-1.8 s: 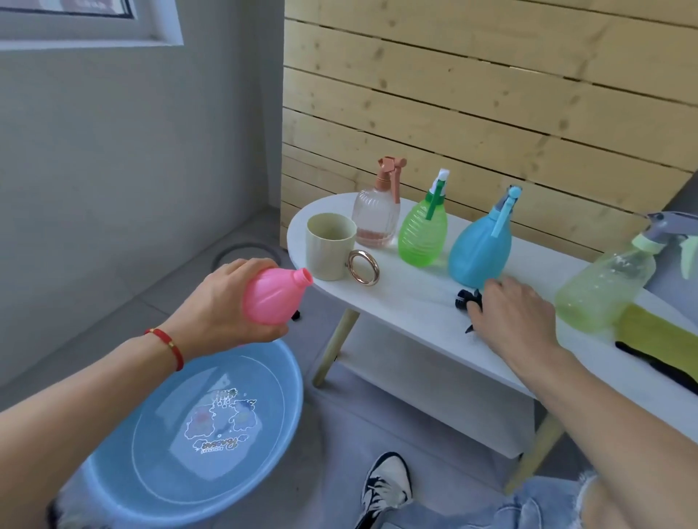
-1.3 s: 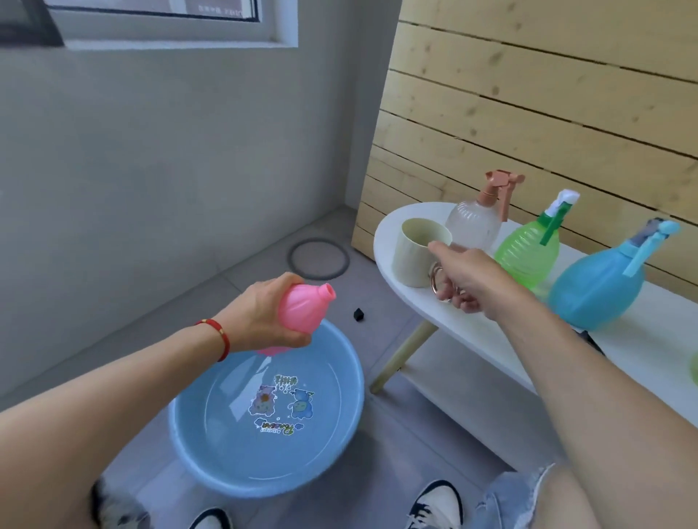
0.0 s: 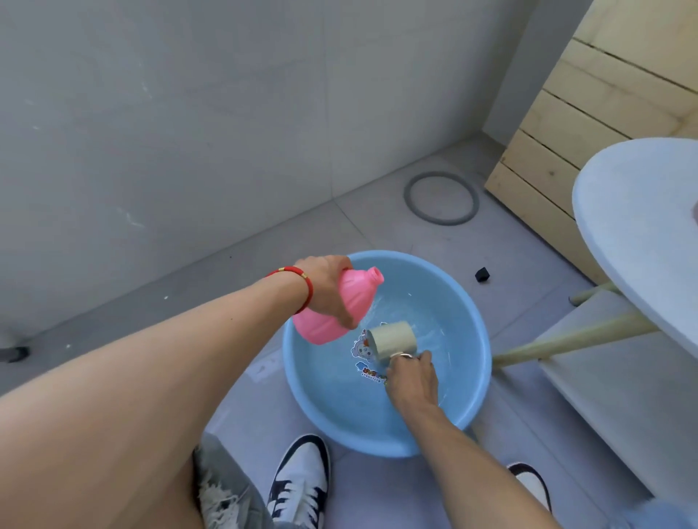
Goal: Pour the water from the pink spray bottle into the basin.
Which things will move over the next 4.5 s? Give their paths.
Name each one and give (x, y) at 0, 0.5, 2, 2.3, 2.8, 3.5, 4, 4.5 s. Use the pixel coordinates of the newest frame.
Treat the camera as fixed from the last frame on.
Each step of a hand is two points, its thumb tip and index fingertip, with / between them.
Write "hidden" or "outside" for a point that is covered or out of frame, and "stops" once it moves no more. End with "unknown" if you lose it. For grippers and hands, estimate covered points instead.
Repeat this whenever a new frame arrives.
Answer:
pink spray bottle: (340, 303) (315, 300) (376, 286) (373, 288) (372, 291) (377, 290) (376, 288) (365, 289)
cream mug with metal ring handle: (390, 340) (372, 324) (455, 224) (452, 221) (459, 213) (469, 191) (463, 176) (437, 198)
left hand: (355, 322)/(352, 276) (333, 321)/(327, 272) (386, 311)/(391, 260) (384, 312)/(389, 261) (387, 315)/(387, 264) (394, 309)/(388, 265) (397, 306)/(388, 265) (388, 306)/(375, 267)
right hand: (399, 373)/(396, 376) (405, 337)/(398, 351) (500, 223)/(505, 254) (492, 218)/(508, 250) (492, 215)/(519, 252) (506, 208)/(511, 231) (504, 205)/(509, 221) (464, 219)/(482, 245)

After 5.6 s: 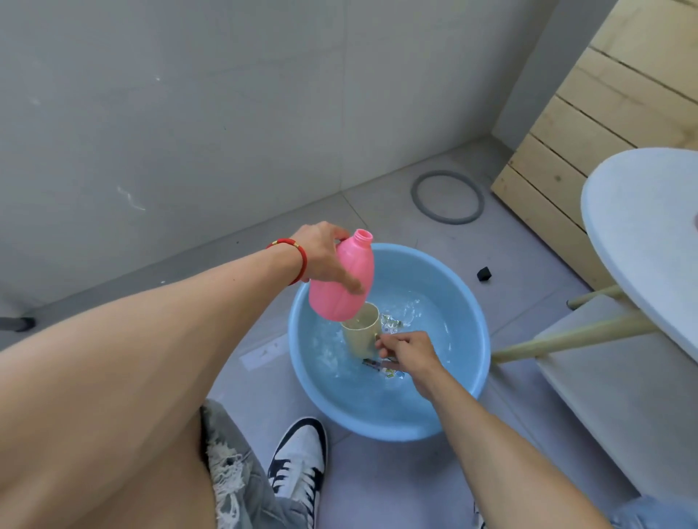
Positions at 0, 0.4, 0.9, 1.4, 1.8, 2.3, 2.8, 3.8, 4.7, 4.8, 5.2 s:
pink spray bottle: (342, 277) (346, 259) (371, 262) (371, 274) (372, 276) (378, 276) (376, 279) (382, 278) (366, 263) (363, 258) (351, 256)
cream mug with metal ring handle: (362, 329) (411, 275) (453, 226) (452, 218) (454, 212) (466, 201) (471, 192) (456, 176) (388, 329) (377, 330) (380, 313)
left hand: (365, 289)/(351, 254) (367, 271)/(359, 233) (389, 282)/(385, 243) (388, 296)/(388, 252) (388, 296)/(385, 255) (396, 293)/(393, 254) (394, 297)/(393, 257) (400, 293)/(397, 254) (384, 270)/(371, 245) (382, 263)/(368, 238) (373, 262)/(364, 230)
right hand: (382, 339)/(376, 352) (448, 277)/(444, 295) (504, 221)/(494, 246) (496, 218)/(494, 244) (494, 213)/(502, 243) (503, 203)/(516, 239) (506, 203)/(509, 226) (494, 205)/(497, 212) (396, 361)/(394, 361) (385, 356)/(386, 371) (407, 323)/(399, 335)

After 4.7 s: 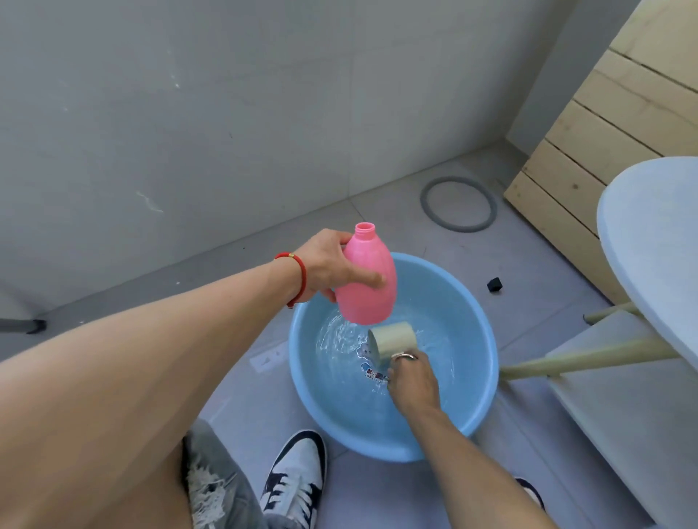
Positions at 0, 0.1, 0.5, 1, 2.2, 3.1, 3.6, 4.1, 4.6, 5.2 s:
pink spray bottle: (365, 276) (363, 271) (350, 269) (363, 289) (365, 295) (372, 296) (376, 291) (377, 276) (365, 272) (355, 273)
cream mug with metal ring handle: (392, 341) (379, 342) (381, 327) (459, 248) (449, 220) (452, 199) (441, 189) (450, 272) (426, 360) (418, 292)
left hand: (384, 284)/(372, 257) (381, 276)/(369, 249) (372, 276)/(364, 241) (389, 305)/(386, 261) (390, 318)/(393, 269) (393, 319)/(398, 269) (398, 315)/(405, 258) (383, 305)/(395, 253) (374, 296)/(382, 245) (380, 289)/(378, 241)
right hand: (399, 375)/(397, 375) (387, 370)/(388, 386) (409, 338)/(401, 351) (513, 246)/(504, 270) (487, 231)/(496, 262) (491, 235)/(497, 245) (485, 235)/(501, 243) (471, 274)/(490, 298) (430, 408)/(424, 399) (459, 291)/(452, 307)

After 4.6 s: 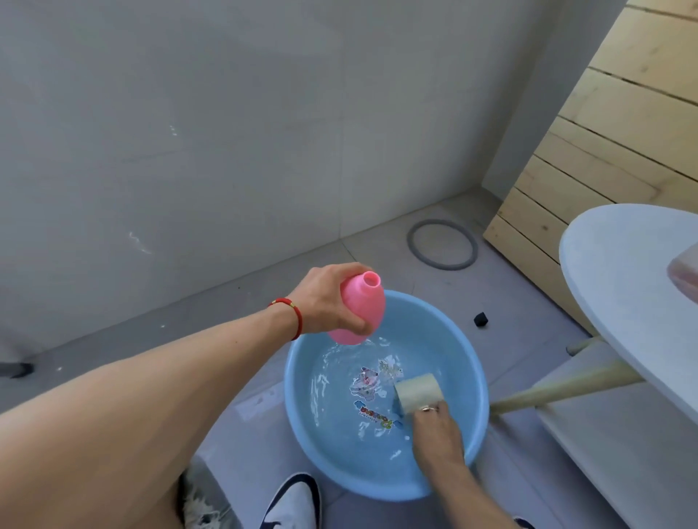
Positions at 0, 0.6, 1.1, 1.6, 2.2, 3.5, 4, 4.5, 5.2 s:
pink spray bottle: (359, 307) (350, 308) (355, 315) (362, 318) (362, 322) (362, 323) (365, 324) (393, 320) (468, 313)
cream mug with metal ring handle: (419, 394) (408, 324) (431, 253) (428, 251) (428, 247) (432, 274) (418, 392) (435, 362) outside
left hand: (368, 329)/(373, 282) (373, 322)/(370, 278) (379, 334)/(373, 296) (384, 335)/(378, 298) (385, 339)/(381, 299) (382, 337)/(377, 300) (388, 340)/(383, 299) (413, 334)/(409, 293) (515, 340)/(490, 261)
right hand: (425, 443)/(419, 435) (445, 323)/(439, 339) (472, 256)/(476, 284) (460, 256)/(473, 283) (459, 261)/(464, 275) (468, 270)/(461, 294) (428, 415)/(427, 416) (449, 405)/(450, 412) outside

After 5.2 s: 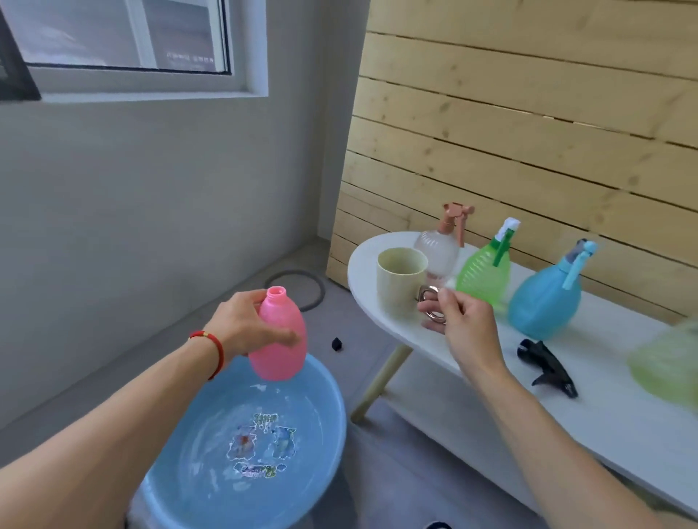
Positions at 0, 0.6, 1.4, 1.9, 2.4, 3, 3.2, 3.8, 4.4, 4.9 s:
pink spray bottle: (277, 335) (329, 342) (311, 346) (295, 345) (295, 342) (286, 345) (284, 343) (282, 330) (275, 326) (276, 326)
black spray head with tube: (549, 366) (533, 345) (447, 298) (379, 269) (343, 273) (301, 300) (291, 290) (275, 257) (288, 278) (287, 287)
left hand: (304, 341)/(289, 293) (347, 350)/(335, 309) (332, 355)/(311, 331) (319, 354)/(301, 328) (322, 350)/(305, 322) (316, 344)/(295, 318) (311, 344)/(290, 320) (310, 329)/(282, 315) (301, 329)/(283, 297) (298, 329)/(276, 309)
right hand: (444, 291)/(425, 295) (527, 336)/(539, 331) (415, 308)/(418, 277) (362, 290)/(351, 267) (329, 288)/(311, 274) (268, 281)/(297, 287) (288, 266)/(304, 289) (261, 260)/(283, 297) (270, 265)/(283, 265) (281, 282)/(290, 280)

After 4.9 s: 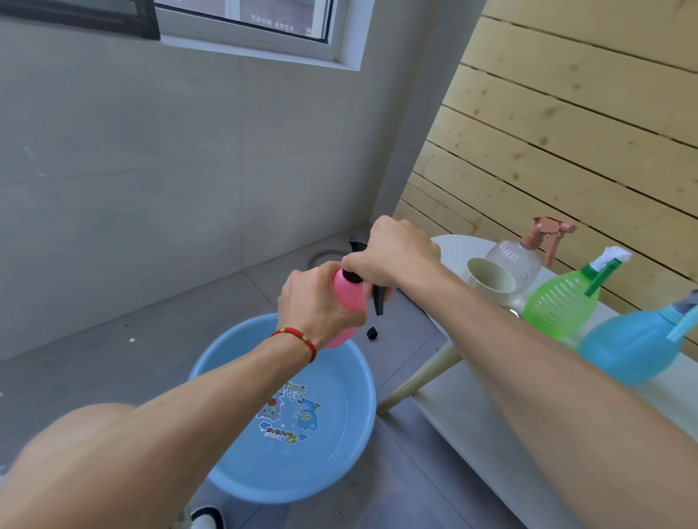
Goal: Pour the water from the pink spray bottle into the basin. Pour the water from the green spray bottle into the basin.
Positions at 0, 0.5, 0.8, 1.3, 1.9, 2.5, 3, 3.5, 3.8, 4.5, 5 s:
pink spray bottle: (345, 304) (351, 303) (352, 300) (407, 308) outside outside outside outside outside outside hidden
black spray head with tube: (364, 268) (381, 258) (376, 260) (445, 248) outside outside outside outside outside outside hidden
pale green spray bottle with grey head: outside outside outside outside outside outside outside outside outside (390, 308) (278, 310)
left hand: (364, 312)/(346, 287) (371, 325)/(362, 270) (372, 315)/(354, 271) (439, 328)/(422, 285) outside outside outside (641, 427)/(665, 398) (622, 419)/(642, 407) (400, 350)/(412, 292) (275, 339)/(282, 291)
right hand: (361, 262)/(371, 262) (371, 255)/(380, 269) (370, 256)/(379, 265) (477, 321)/(465, 307) outside outside outside outside outside (527, 290)/(487, 319) (341, 305)/(320, 285)

